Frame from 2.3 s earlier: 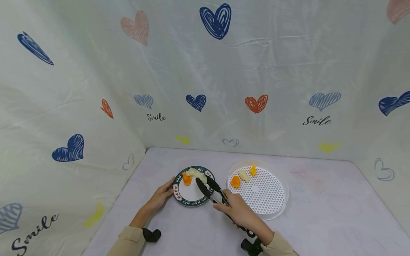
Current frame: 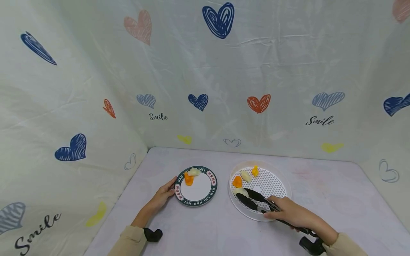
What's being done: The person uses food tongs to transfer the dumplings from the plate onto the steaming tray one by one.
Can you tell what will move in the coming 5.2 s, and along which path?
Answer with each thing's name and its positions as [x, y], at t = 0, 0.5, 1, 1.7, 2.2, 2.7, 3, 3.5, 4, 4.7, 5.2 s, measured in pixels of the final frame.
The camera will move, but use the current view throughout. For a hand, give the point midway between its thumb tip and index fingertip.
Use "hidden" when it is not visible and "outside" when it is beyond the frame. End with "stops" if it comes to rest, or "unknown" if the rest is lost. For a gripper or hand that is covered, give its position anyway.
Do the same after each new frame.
black food tongs: [269, 209] [269, 210] [270, 206] [262, 195] [242, 193] [222, 199] [215, 197] [205, 194] stops
right hand: [264, 210] [264, 212] [268, 207] [258, 195] [236, 194] [216, 200] [209, 200] [199, 198] stops

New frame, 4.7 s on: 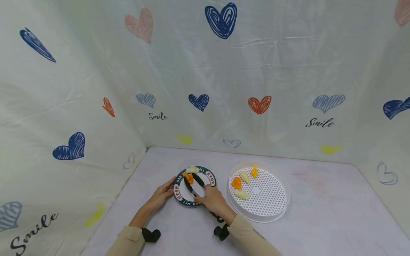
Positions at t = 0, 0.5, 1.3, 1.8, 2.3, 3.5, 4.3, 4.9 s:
black food tongs: [202, 195] [203, 196] [210, 198] [219, 201] [244, 201] [277, 205] [278, 205] [275, 199]
orange dumpling: [188, 178] [188, 179] [193, 180] [199, 181] [220, 180] [252, 187] stops
right hand: [196, 199] [197, 201] [206, 199] [215, 201] [238, 202] [272, 206] [273, 206] [271, 199]

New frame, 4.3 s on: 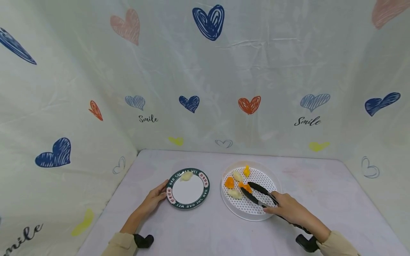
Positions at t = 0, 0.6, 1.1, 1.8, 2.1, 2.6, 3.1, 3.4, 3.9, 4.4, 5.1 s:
black food tongs: [270, 203] [267, 197] [242, 191] [212, 191] [204, 194] [202, 193] [200, 194] [200, 194] [200, 195] [202, 195] [206, 195]
right hand: [266, 204] [263, 198] [238, 190] [206, 195] [201, 194] [198, 193] [196, 194] [196, 194] [196, 195] [198, 193] [201, 196]

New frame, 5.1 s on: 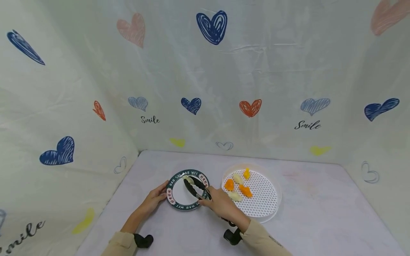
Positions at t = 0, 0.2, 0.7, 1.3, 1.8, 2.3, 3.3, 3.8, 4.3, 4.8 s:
black food tongs: [206, 196] [209, 196] [220, 199] [242, 201] [263, 203] [269, 200] [272, 199] [272, 199] [274, 198] [275, 194]
pale white dumpling: [189, 180] [191, 180] [199, 181] [222, 179] [241, 180] [249, 181] [253, 181] stops
right hand: [201, 198] [202, 199] [213, 200] [236, 199] [258, 201] [265, 201] [269, 200] [269, 201] [270, 200] [270, 194]

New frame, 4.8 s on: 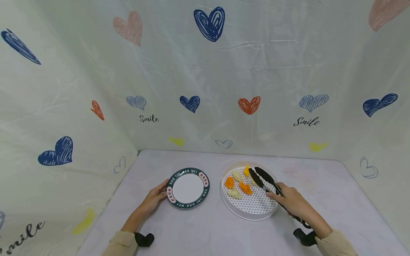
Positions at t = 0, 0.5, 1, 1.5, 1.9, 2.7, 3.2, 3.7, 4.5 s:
black food tongs: [275, 191] [263, 191] [244, 192] [222, 199] [209, 204] [203, 206] stops
right hand: [270, 192] [260, 190] [238, 193] [218, 198] [206, 203] [200, 205] [201, 207] stops

